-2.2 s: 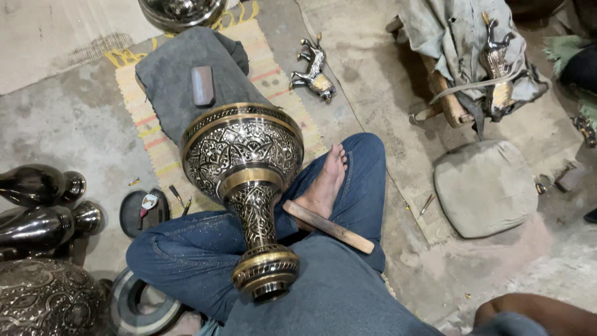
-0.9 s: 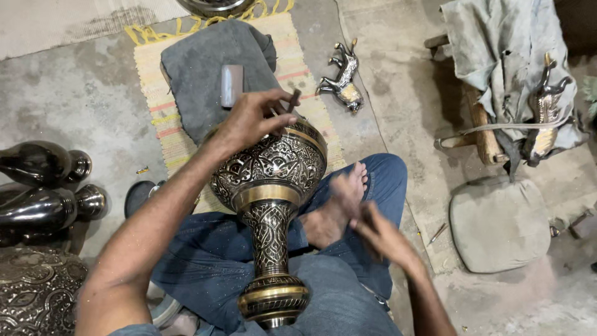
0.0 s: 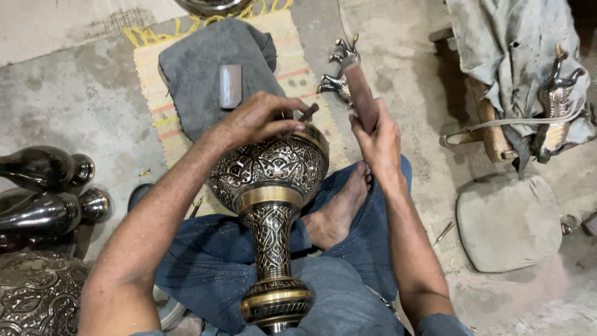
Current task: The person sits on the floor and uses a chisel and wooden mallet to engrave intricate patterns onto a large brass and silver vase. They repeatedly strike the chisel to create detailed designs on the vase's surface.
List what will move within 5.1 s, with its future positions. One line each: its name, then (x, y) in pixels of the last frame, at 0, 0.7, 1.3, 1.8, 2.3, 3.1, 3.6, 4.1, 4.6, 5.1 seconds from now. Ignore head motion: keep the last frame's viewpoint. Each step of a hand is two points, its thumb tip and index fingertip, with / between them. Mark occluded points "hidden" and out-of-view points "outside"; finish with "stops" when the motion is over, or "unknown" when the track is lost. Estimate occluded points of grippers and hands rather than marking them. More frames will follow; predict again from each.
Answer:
wooden mallet stick: (364, 105) (350, 123) (351, 123) (363, 124) (372, 128) (340, 152) (338, 146) (360, 121) (375, 119) (356, 132)
small metal chisel: (308, 114) (307, 118) (308, 116) (312, 120) (305, 115) (293, 106) (301, 109) (303, 114) (307, 116) (310, 122)
left hand: (300, 131)/(308, 113) (303, 131)/(312, 114) (305, 130)/(311, 116) (305, 134)/(313, 116) (319, 296)/(323, 287) (289, 111)/(290, 108) (297, 128)/(303, 112) (296, 132)/(305, 112) (300, 134)/(309, 114) (297, 140)/(311, 124)
right hand: (354, 121)/(370, 114) (355, 137)/(366, 112) (356, 143)/(363, 122) (357, 140)/(370, 128) (365, 147)/(378, 128) (344, 171)/(351, 151) (343, 166)/(352, 147) (362, 145)/(369, 126) (359, 134)/(376, 129) (361, 149)/(366, 139)

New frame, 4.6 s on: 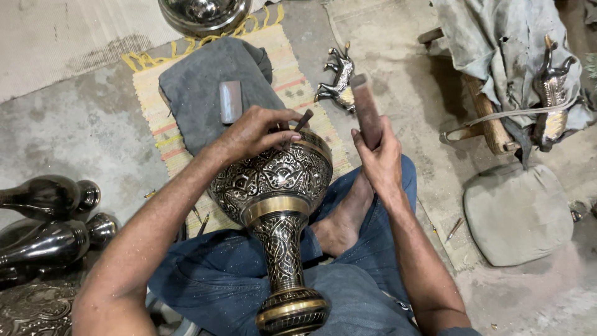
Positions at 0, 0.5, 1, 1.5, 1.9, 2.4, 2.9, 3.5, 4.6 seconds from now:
wooden mallet stick: (368, 119) (352, 134) (357, 129) (352, 139) (358, 135) (344, 139) (359, 128) (361, 125) (336, 113)
small metal chisel: (302, 122) (306, 128) (306, 130) (305, 133) (304, 134) (300, 134) (302, 133) (300, 130) (288, 124)
left hand: (297, 140)/(305, 120) (296, 147)/(307, 130) (296, 147)/(306, 128) (295, 151)/(306, 135) (295, 152)/(305, 136) (292, 152)/(302, 140) (292, 149)/(304, 132) (291, 148)/(299, 131) (284, 143)/(289, 125)
right hand: (355, 135)/(371, 129) (359, 150)/(363, 140) (349, 151)/(359, 135) (354, 155)/(365, 142) (350, 151)/(364, 138) (352, 153)/(358, 142) (347, 149)/(362, 133) (347, 146)/(363, 128) (347, 128)/(349, 112)

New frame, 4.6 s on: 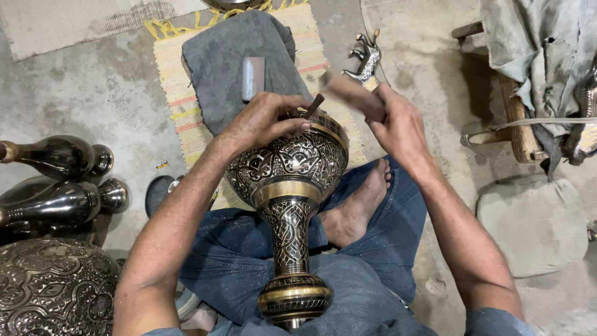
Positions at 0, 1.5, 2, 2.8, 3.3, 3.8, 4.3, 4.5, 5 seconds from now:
wooden mallet stick: (364, 101) (370, 112) (363, 139) (363, 130) (358, 131) (372, 118) (355, 124) (355, 123) (365, 111)
small metal chisel: (312, 107) (316, 119) (318, 132) (316, 130) (313, 127) (310, 127) (304, 126) stops
left hand: (306, 127)/(313, 108) (307, 138)/(317, 119) (310, 147)/(322, 132) (304, 144)/(316, 129) (303, 142)/(314, 123) (303, 142)/(314, 123) (300, 141)/(309, 123) (298, 140)/(306, 123) (299, 139)/(304, 120)
right hand: (374, 118)/(379, 101) (368, 130)/(375, 108) (370, 148)/(380, 134) (370, 144)/(379, 129) (370, 146)/(376, 133) (367, 139)/(382, 132) (372, 134)/(376, 124) (370, 135)/(375, 121) (363, 132)/(371, 108)

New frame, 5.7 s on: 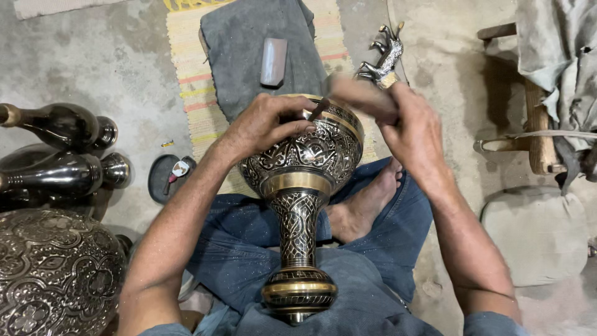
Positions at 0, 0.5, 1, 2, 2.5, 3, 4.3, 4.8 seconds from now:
wooden mallet stick: (373, 102) (363, 98) (362, 85) (362, 93) (361, 81) (344, 63) (356, 79) (335, 78)
small metal chisel: (317, 111) (311, 109) (306, 113) (302, 115) (301, 108) (286, 112) stops
left hand: (310, 129)/(318, 108) (305, 129)/(310, 111) (300, 132)/(301, 109) (305, 128)/(304, 108) (304, 124)/(298, 102) (293, 123)/(285, 110) (293, 130)/(285, 116) (294, 130)/(288, 117)
right hand: (386, 119)/(393, 97) (380, 116)/(378, 90) (373, 102)/(373, 77) (371, 94)/(372, 83) (366, 103)/(376, 81) (356, 80)/(361, 60) (354, 74)/(349, 63) (348, 92)/(348, 69)

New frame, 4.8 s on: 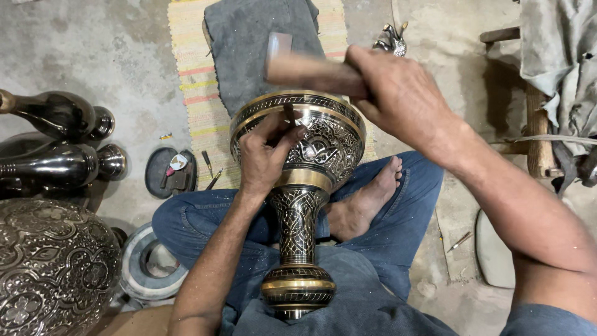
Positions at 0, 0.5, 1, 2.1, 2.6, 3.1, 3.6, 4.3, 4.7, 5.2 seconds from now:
wooden mallet stick: (345, 80) (363, 91) (349, 88) (359, 103) (360, 106) (353, 106) (364, 111) (344, 117) (346, 117) (367, 116)
small metal chisel: (290, 117) (288, 130) (295, 120) (286, 140) (284, 143) (282, 148) (279, 155) (279, 161) (276, 164) (261, 162)
left hand: (300, 131)/(294, 117) (302, 137)/(300, 122) (302, 135)/(295, 121) (304, 141)/(300, 129) (304, 142)/(298, 131) (302, 143)/(296, 134) (299, 145)/(294, 136) (297, 150)/(291, 145) (295, 154)/(290, 149) (294, 157)/(290, 151)
right hand: (357, 95)/(359, 72) (369, 88)/(359, 72) (366, 107)/(368, 86) (367, 108)/(365, 88) (364, 110)/(361, 90) (357, 120)/(358, 94) (370, 107)/(360, 91) (351, 129)/(344, 96) (351, 124)/(344, 98) (362, 120)/(345, 102)

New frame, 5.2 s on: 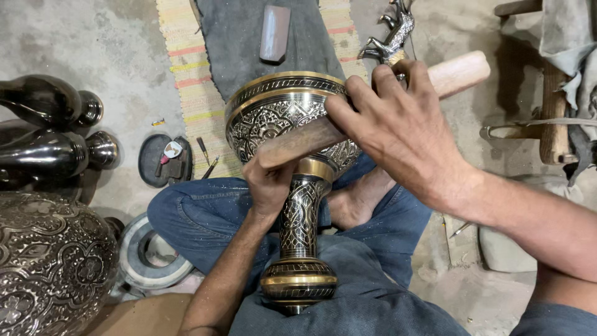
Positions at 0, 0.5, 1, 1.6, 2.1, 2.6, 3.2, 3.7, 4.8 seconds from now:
wooden mallet stick: (371, 111) (362, 113) (375, 107) (365, 107) (361, 127) (382, 125) (375, 129) (380, 141) (373, 153)
small metal chisel: (258, 158) (240, 156) (250, 209) (272, 136) (294, 130) (306, 128) (313, 126) (318, 137) (319, 149)
left hand: (293, 152)/(289, 146) (248, 156)/(244, 148) (259, 210)/(255, 201) (284, 151)/(281, 126) (307, 145)/(308, 119) (307, 146)/(312, 124) (309, 145)/(315, 124) (311, 151)/(320, 133) (311, 161)/(323, 143)
right hand: (366, 115)/(348, 97) (367, 137)/(372, 101) (356, 110)/(358, 110) (351, 121)/(373, 102) (366, 153)/(375, 113) (387, 146)/(393, 123) (387, 147)/(391, 126) (388, 149)/(397, 129) (387, 157)/(394, 145)

